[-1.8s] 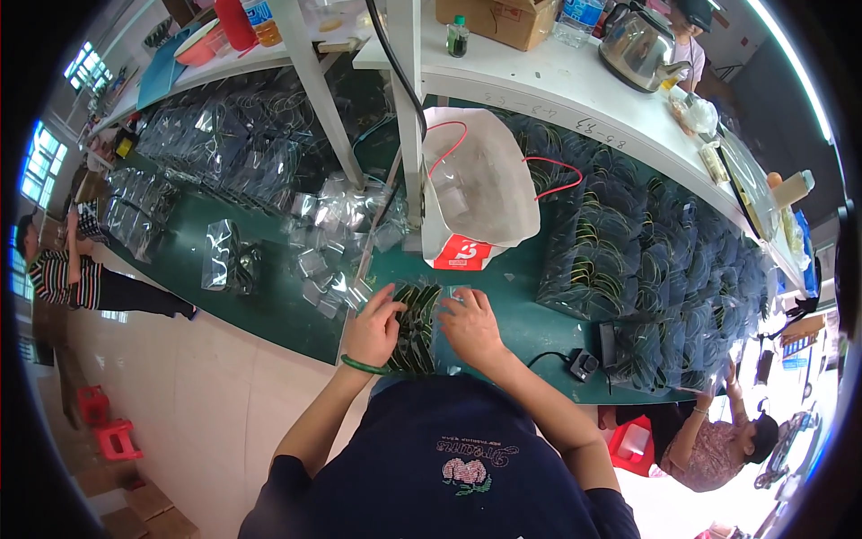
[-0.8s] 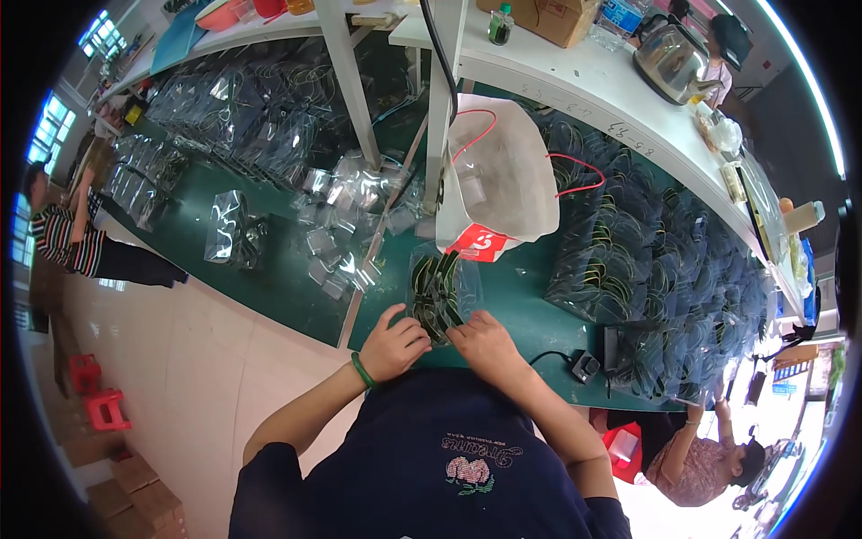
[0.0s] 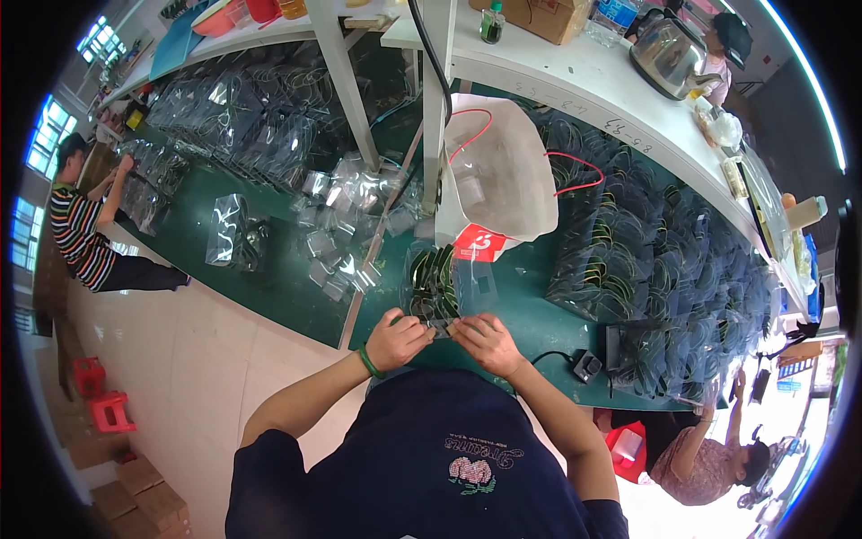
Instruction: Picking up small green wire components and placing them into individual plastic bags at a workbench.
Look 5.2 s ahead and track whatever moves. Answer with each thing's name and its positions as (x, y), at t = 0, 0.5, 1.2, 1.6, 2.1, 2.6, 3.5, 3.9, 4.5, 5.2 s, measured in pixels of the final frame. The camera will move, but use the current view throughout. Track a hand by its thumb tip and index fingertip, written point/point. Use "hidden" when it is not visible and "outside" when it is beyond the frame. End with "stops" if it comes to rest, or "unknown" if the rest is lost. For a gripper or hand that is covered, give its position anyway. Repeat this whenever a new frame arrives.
clear plastic box of green-edged pieces: (435, 286) (439, 283) (465, 298) (477, 294) (479, 292) (487, 292) (485, 294) (487, 295) (491, 289) (483, 291)
left hand: (429, 342)/(433, 331) (415, 338)/(436, 311) (421, 338)/(432, 329) (436, 337)/(437, 326) (446, 323)/(452, 322) (457, 326)/(467, 316) (448, 338)/(458, 325) (442, 333)/(457, 318) (449, 329)/(463, 315) (447, 329)/(448, 291)
right hand: (465, 346)/(455, 329) (457, 341)/(454, 323) (515, 306)/(502, 296) (466, 347)/(466, 341) (473, 340)/(471, 323) (477, 335)/(474, 321) (469, 345)/(470, 330) (472, 348)/(472, 335) (458, 338)/(464, 327) (473, 353)/(478, 332)

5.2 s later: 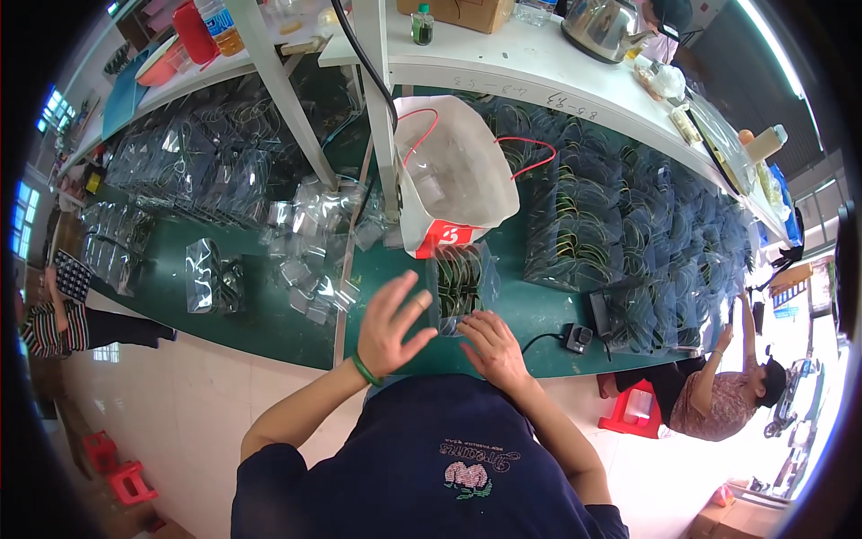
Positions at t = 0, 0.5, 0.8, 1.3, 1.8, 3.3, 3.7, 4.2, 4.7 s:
clear plastic box of green-edged pieces: (459, 286) (464, 294) (466, 306) (473, 304) (475, 305) (442, 301) (430, 304) stops
left hand: (432, 328)/(425, 292) (422, 305)/(415, 281) (442, 303)/(440, 284) (452, 324)/(467, 312) (451, 331)/(468, 319) (418, 308)/(412, 286) (419, 336)/(429, 314) (425, 334)/(431, 311) (407, 341)/(398, 290)
right hand: (463, 348)/(463, 326) (462, 338)/(464, 323) (489, 337)/(490, 327) (473, 344)/(479, 322) (472, 346)/(475, 326) (462, 313)/(470, 276) (461, 313)/(457, 289) (449, 332)/(438, 309) (448, 333)/(445, 304)

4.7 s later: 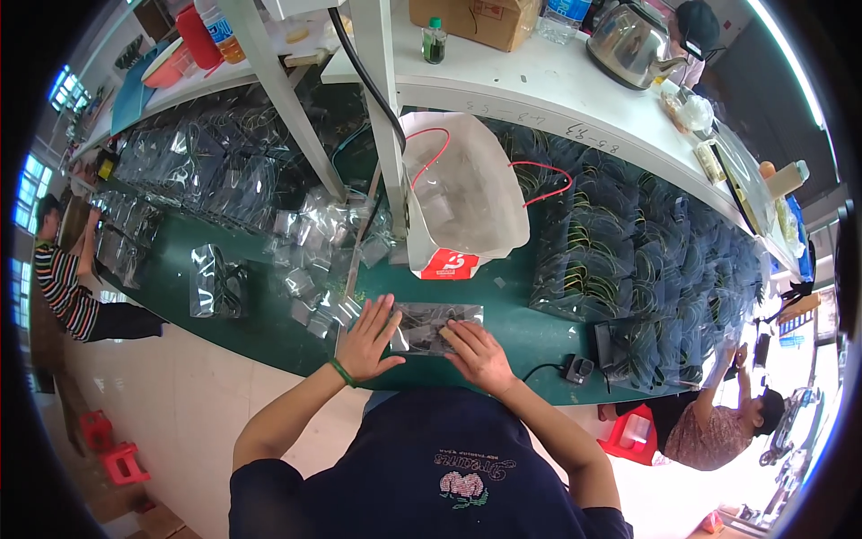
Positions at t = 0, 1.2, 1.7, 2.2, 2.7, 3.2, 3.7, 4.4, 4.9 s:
clear plastic box of green-edged pieces: (434, 329) (438, 333) (441, 334) (444, 336) (427, 342) (212, 295) (207, 249) stops
left hand: (405, 363)/(399, 312) (415, 356)/(427, 317) (420, 356)/(437, 326) (421, 357)/(438, 327) (416, 370)/(430, 331) (254, 314)/(218, 300) (233, 270)/(208, 245) (355, 322)/(348, 307) (336, 320)/(338, 315)
right hand: (447, 358)/(446, 331) (446, 342)/(438, 326) (449, 342)/(450, 328) (450, 342)/(450, 330) (479, 335)/(475, 319) (474, 345)/(470, 326) (558, 291)/(576, 275) (553, 312)/(559, 297) (555, 310)/(558, 304)

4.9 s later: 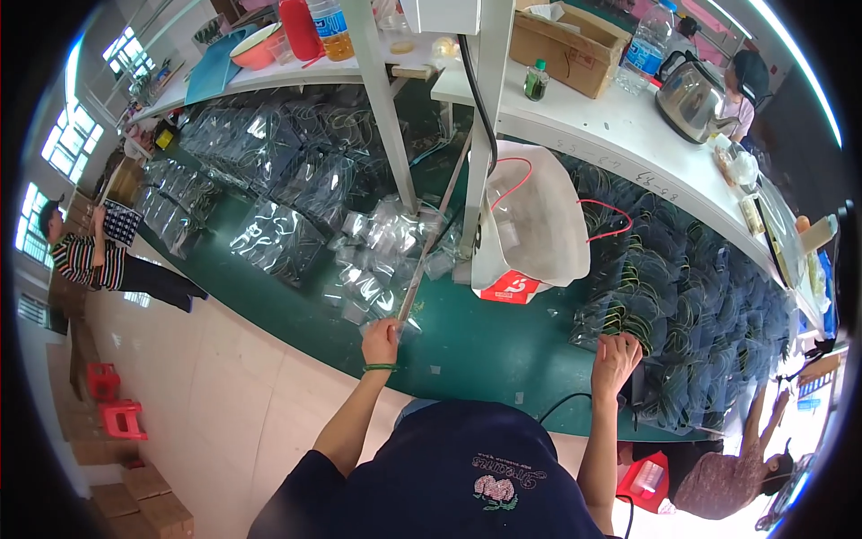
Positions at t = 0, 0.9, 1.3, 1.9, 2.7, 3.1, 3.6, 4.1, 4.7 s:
clear plastic box of green-edged pieces: (617, 330) (549, 356) (549, 356) (549, 356) (549, 356) (549, 356) (549, 356) (544, 361) (523, 362)
small clear plastic insert: (399, 323) (527, 367) (534, 366) (533, 367) (543, 381) (567, 393) (599, 407) (590, 391) (536, 365)
left hand: (393, 325)/(395, 321) (514, 363)/(521, 348) (526, 374)/(535, 356) (512, 350)/(524, 349) (534, 363)/(549, 352) (566, 388)/(588, 373) (540, 327)/(548, 326) (547, 414)/(558, 390) (495, 383)/(509, 360)
right hand: (602, 344)/(606, 338) (534, 379)/(557, 344) (543, 379)/(555, 350) (550, 387)/(557, 371) (556, 396)/(548, 385) (571, 407)/(564, 394) (602, 418)/(602, 406) (597, 397)/(599, 389) (540, 364)/(543, 360)

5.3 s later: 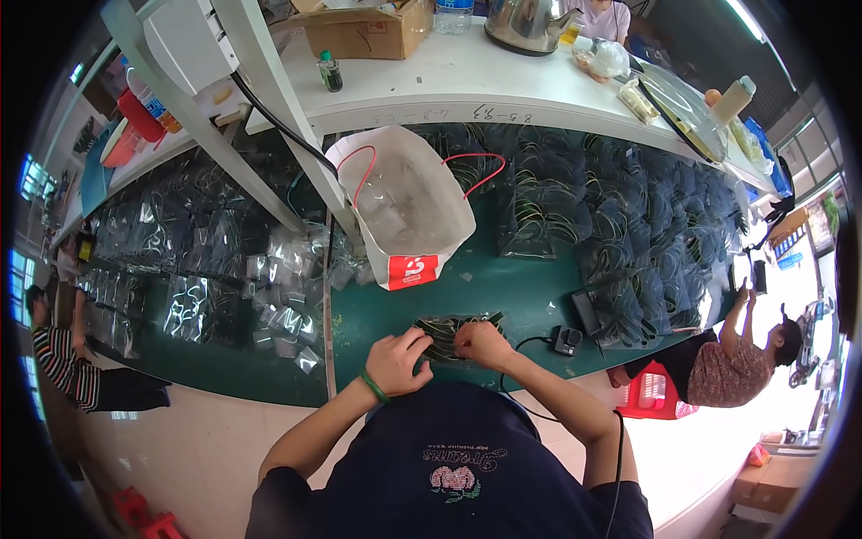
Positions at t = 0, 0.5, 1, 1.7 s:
right hand: (458, 353)/(457, 346) (464, 332)/(458, 325) (462, 327)/(455, 313) (458, 336)/(456, 329)

